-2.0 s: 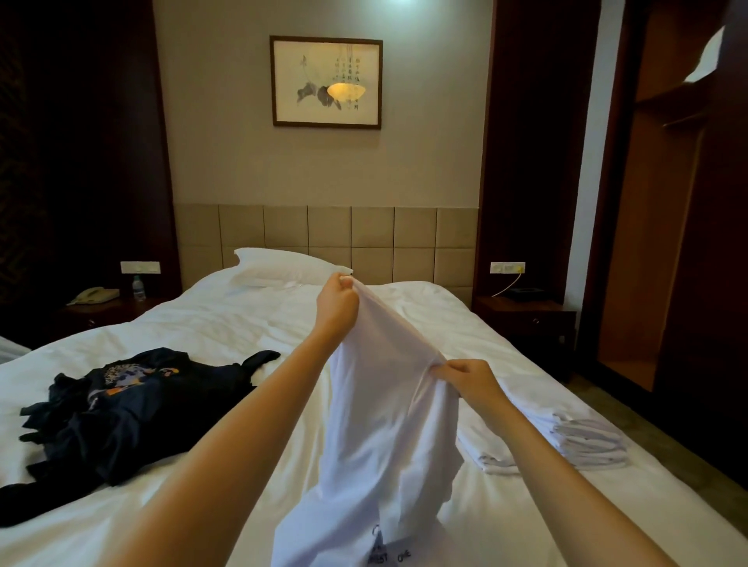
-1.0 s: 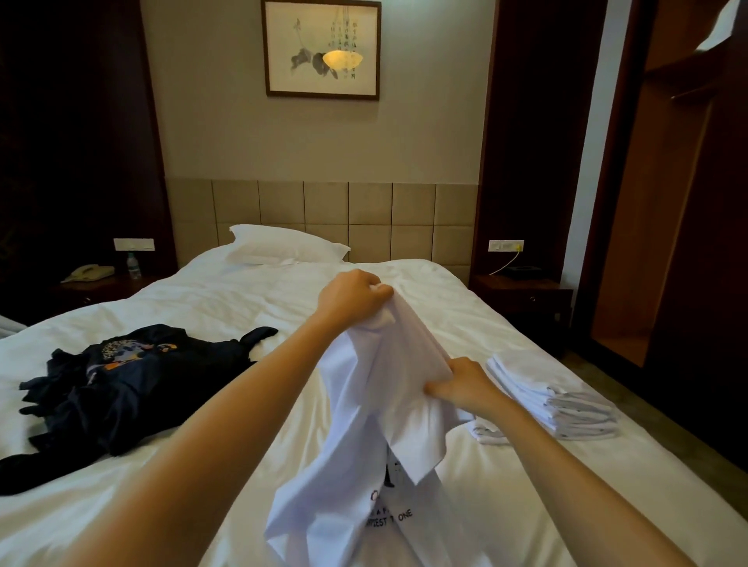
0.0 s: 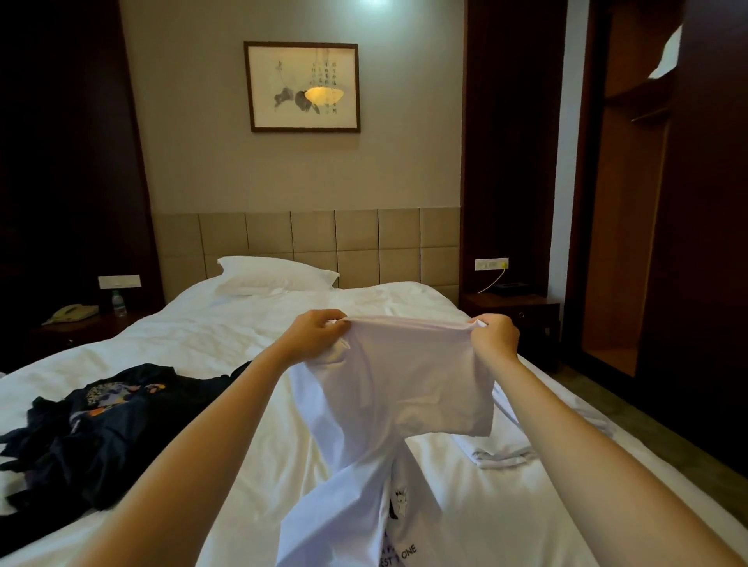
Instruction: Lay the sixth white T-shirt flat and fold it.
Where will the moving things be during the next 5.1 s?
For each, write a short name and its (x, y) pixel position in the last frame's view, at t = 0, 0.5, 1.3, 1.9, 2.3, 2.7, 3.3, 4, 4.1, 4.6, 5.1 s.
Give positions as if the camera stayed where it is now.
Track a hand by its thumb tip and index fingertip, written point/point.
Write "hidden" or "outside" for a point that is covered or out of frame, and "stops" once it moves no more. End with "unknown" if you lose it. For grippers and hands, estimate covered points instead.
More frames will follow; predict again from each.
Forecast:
white T-shirt: (374, 427) (389, 361) (382, 293) (382, 287) (378, 366) (368, 385) (380, 423) (391, 444) (388, 444) (356, 447) (357, 448)
left hand: (345, 319)/(349, 329) (315, 274)/(315, 263) (301, 115)/(307, 119) (294, 72)/(297, 85) (318, 224)/(321, 230) (324, 272)/(324, 276) (350, 337)/(350, 340) (361, 378)/(351, 373) (358, 376)/(346, 367) (341, 381)/(332, 387) (333, 381)/(317, 365)
right hand: (484, 323)/(470, 322) (516, 263)/(513, 263) (582, 148)/(579, 145) (606, 128)/(613, 112) (543, 261)/(541, 249) (495, 297)/(496, 289) (472, 362)/(474, 354) (460, 388)/(464, 372) (456, 384)/(457, 365) (355, 382)/(354, 367) (355, 386)/(359, 375)

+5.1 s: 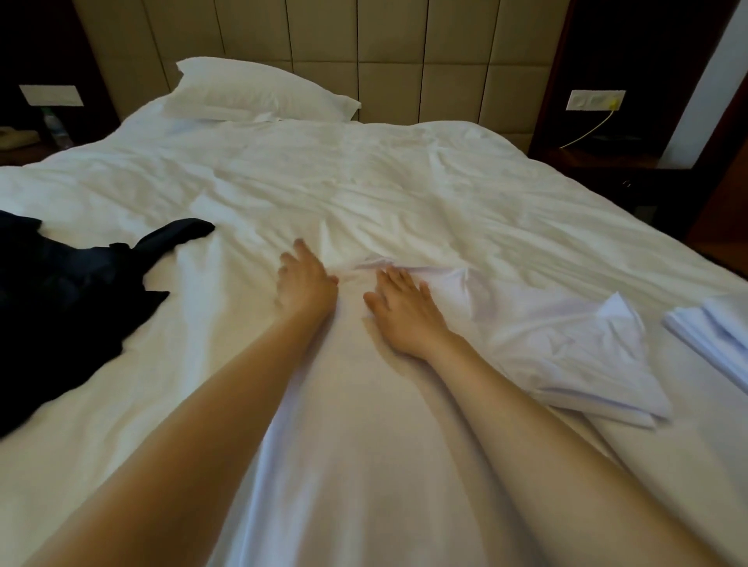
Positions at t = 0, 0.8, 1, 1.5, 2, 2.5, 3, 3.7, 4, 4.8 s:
white T-shirt: (368, 415) (434, 467) (440, 489) (442, 501) (426, 485) (389, 448) (384, 439) (430, 473) outside outside
left hand: (326, 278)/(295, 241) (468, 347)/(452, 306) (544, 402)/(501, 326) (515, 394)/(496, 371) (505, 392)/(475, 374) (320, 303)/(295, 303) (297, 303)/(279, 296) (466, 372)/(442, 330) (538, 478)/(502, 394) outside
right hand: (370, 294)/(381, 268) (637, 333)/(656, 306) (634, 322)/(653, 334) (643, 326)/(650, 345) (637, 347)/(647, 343) (600, 319)/(618, 309) (605, 341)/(617, 303) (534, 355)/(551, 321) (553, 386)/(561, 332) outside

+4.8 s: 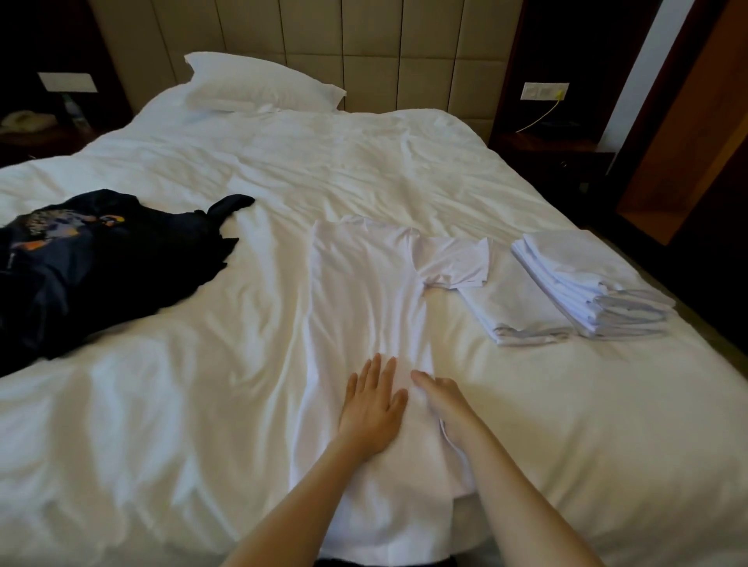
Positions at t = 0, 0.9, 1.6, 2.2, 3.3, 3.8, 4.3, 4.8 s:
white T-shirt: (368, 345) (370, 362) (375, 370) (373, 375) (373, 381) (368, 381) (372, 392) (368, 396)
left hand: (404, 385)/(392, 354) (421, 387)/(428, 411) (400, 519)/(377, 479) (365, 528)/(339, 506) (331, 483)/(319, 481) (326, 513)/(315, 511) (309, 503)/(305, 501) (276, 490)/(260, 458)
right hand: (406, 373)/(404, 382) (444, 482)/(441, 468) (467, 440)/(455, 435) (476, 480)/(456, 460) (448, 472)/(454, 467) (435, 486)/(442, 487) (442, 483)/(442, 486) (449, 455)/(467, 418)

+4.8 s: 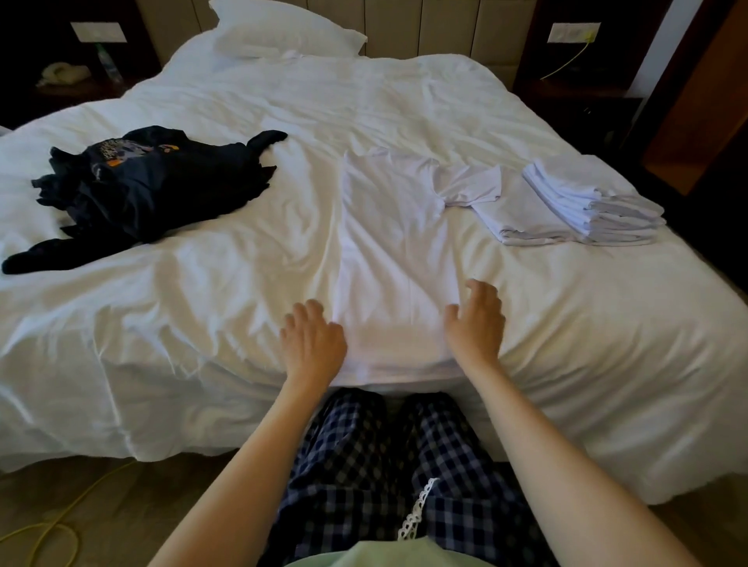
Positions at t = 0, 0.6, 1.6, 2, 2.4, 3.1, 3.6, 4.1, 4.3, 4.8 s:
white T-shirt: (395, 263) (396, 254) (404, 251) (400, 239) (397, 238) (393, 239) (393, 239) (394, 237) (393, 230) (396, 246)
left hand: (328, 320)/(314, 303) (391, 265)/(383, 274) (430, 204)/(435, 191) (415, 189)/(419, 188) (374, 169)/(391, 186) (395, 178)/(368, 180) (381, 180)/(359, 163) (364, 161)/(347, 173) (362, 153)/(356, 159) (354, 192)/(352, 197)
right hand: (457, 302)/(471, 280) (430, 275)/(430, 285) (483, 186)/(502, 193) (471, 167)/(475, 171) (396, 169)/(393, 165) (395, 176)/(396, 164) (396, 185)/(405, 173) (413, 176)/(419, 182) (415, 165)/(422, 165) (427, 189)/(428, 195)

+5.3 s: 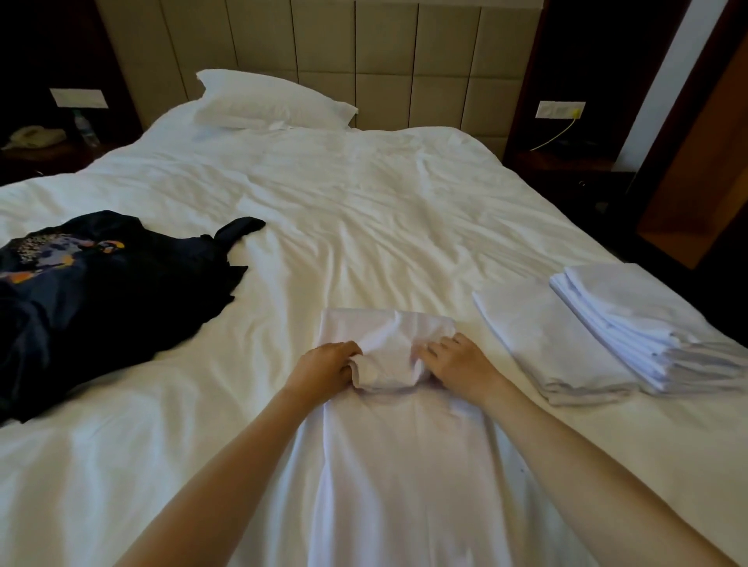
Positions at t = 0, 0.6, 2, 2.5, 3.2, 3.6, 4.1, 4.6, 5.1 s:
white T-shirt: (403, 433) (405, 452) (412, 516) (415, 511) (413, 480) (406, 438) (406, 437) (407, 437) (407, 429)
left hand: (350, 362)/(359, 352) (370, 407)/(394, 375) outside outside outside (321, 503)/(312, 526) (334, 478)/(324, 493) (407, 515)/(390, 455) (394, 481)/(393, 433)
right hand: (430, 359)/(420, 353) (453, 403)/(434, 392) outside outside outside (488, 502)/(499, 510) (505, 479)/(503, 488) (413, 499)/(422, 443) (431, 467)/(429, 422)

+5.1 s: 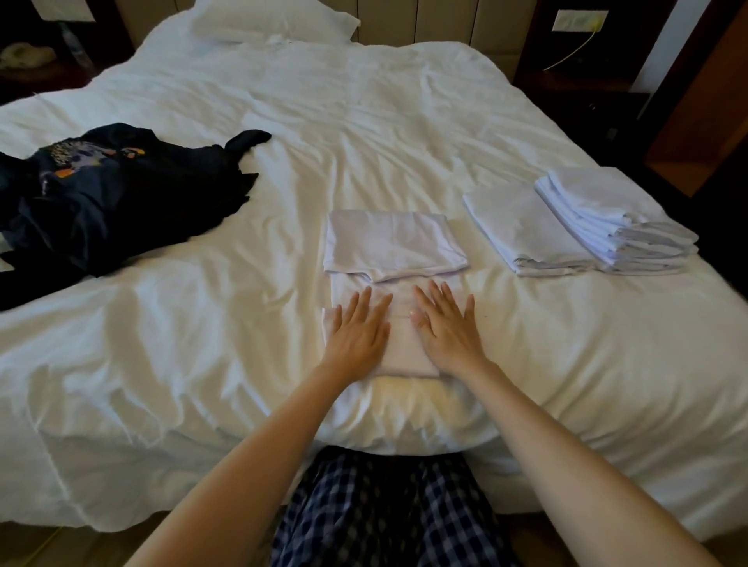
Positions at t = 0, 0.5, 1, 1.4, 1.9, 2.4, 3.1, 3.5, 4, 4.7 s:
white T-shirt: (397, 290) (401, 297) (399, 307) (397, 286) (405, 323) (406, 326) (396, 331) (402, 328) (398, 336) (434, 285)
left hand: (386, 319)/(386, 290) (358, 247)/(344, 225) (357, 228)/(335, 240) (355, 223)/(347, 218) (343, 316)/(352, 315) (322, 294)/(348, 269) (347, 313)/(344, 282) (331, 322)/(328, 336) (342, 351)/(352, 350) (410, 299)/(404, 282)
right hand: (414, 311)/(415, 283) (437, 252)/(452, 239) (425, 246)/(435, 244) (434, 246)/(441, 234) (458, 299)/(457, 298) (480, 283)/(465, 270) (444, 300)/(470, 284) (452, 323)/(471, 326) (453, 330)/(446, 340) (476, 314)/(465, 304)

